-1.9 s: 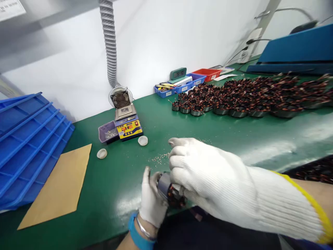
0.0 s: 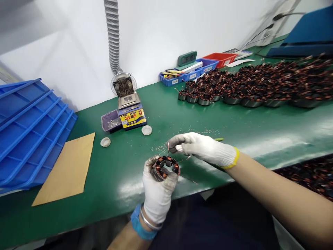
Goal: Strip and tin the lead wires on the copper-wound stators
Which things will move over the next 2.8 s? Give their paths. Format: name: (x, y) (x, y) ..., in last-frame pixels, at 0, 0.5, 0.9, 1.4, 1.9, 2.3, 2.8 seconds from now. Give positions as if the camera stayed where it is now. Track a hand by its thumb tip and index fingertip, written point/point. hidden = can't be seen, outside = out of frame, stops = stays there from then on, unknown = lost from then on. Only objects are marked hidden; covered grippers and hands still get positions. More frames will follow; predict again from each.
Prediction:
copper-wound stator: (166, 169) (174, 176) (172, 176) (163, 170) (165, 164) (164, 160) (175, 170)
left hand: (179, 167)/(158, 159) (141, 167)/(152, 172) (154, 158)/(162, 161) (143, 156)/(160, 153) (159, 162)/(160, 156) (153, 145)/(174, 149) (172, 173)/(157, 154)
right hand: (172, 151)/(168, 149) (175, 164)/(177, 171) (179, 157)/(176, 167) (175, 154)/(172, 163) (204, 126)/(202, 130) (161, 168)/(159, 148) (176, 181)/(168, 156)

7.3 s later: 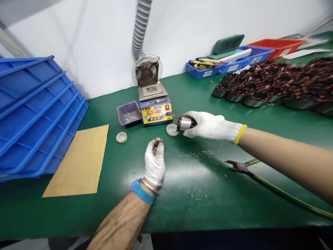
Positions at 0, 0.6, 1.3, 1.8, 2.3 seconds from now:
copper-wound stator: (186, 124) (183, 123) (179, 119) (160, 94) (144, 74)
left hand: (163, 138)/(161, 140) (166, 139)/(162, 140) (168, 141)/(161, 140) (172, 144)/(164, 139) (174, 144)/(167, 139)
right hand: (184, 133)/(180, 121) (182, 131)/(178, 121) (176, 122)/(176, 124) (172, 90)/(167, 92) (148, 80)/(147, 81)

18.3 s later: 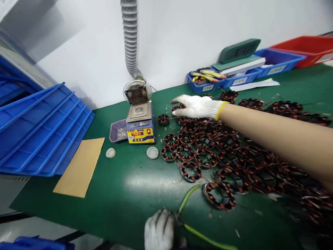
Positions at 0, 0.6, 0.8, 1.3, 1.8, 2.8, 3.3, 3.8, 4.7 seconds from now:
green-handled cutting pliers: (186, 218) (186, 218) (186, 218) (186, 218) (186, 218) (181, 205) (250, 238) (243, 237) (108, 188)
copper-wound stator: (170, 153) (170, 153) (170, 153) (170, 153) (170, 153) (170, 153) (170, 153) (170, 153) (160, 157)
left hand: (176, 227)/(176, 218) (154, 170)/(142, 149) (149, 175)/(136, 155) (149, 162)/(135, 146) (152, 160)/(144, 144) (167, 222)/(150, 171) (196, 211)/(169, 167) outside/(179, 191) (104, 171)/(110, 168)
right hand: (172, 115)/(170, 104) (172, 191)/(168, 170) (187, 238)/(174, 206) (191, 220)/(195, 196) (189, 218)/(192, 195) (199, 223)/(192, 203) outside/(307, 249) outside/(254, 231) (160, 165)/(160, 160)

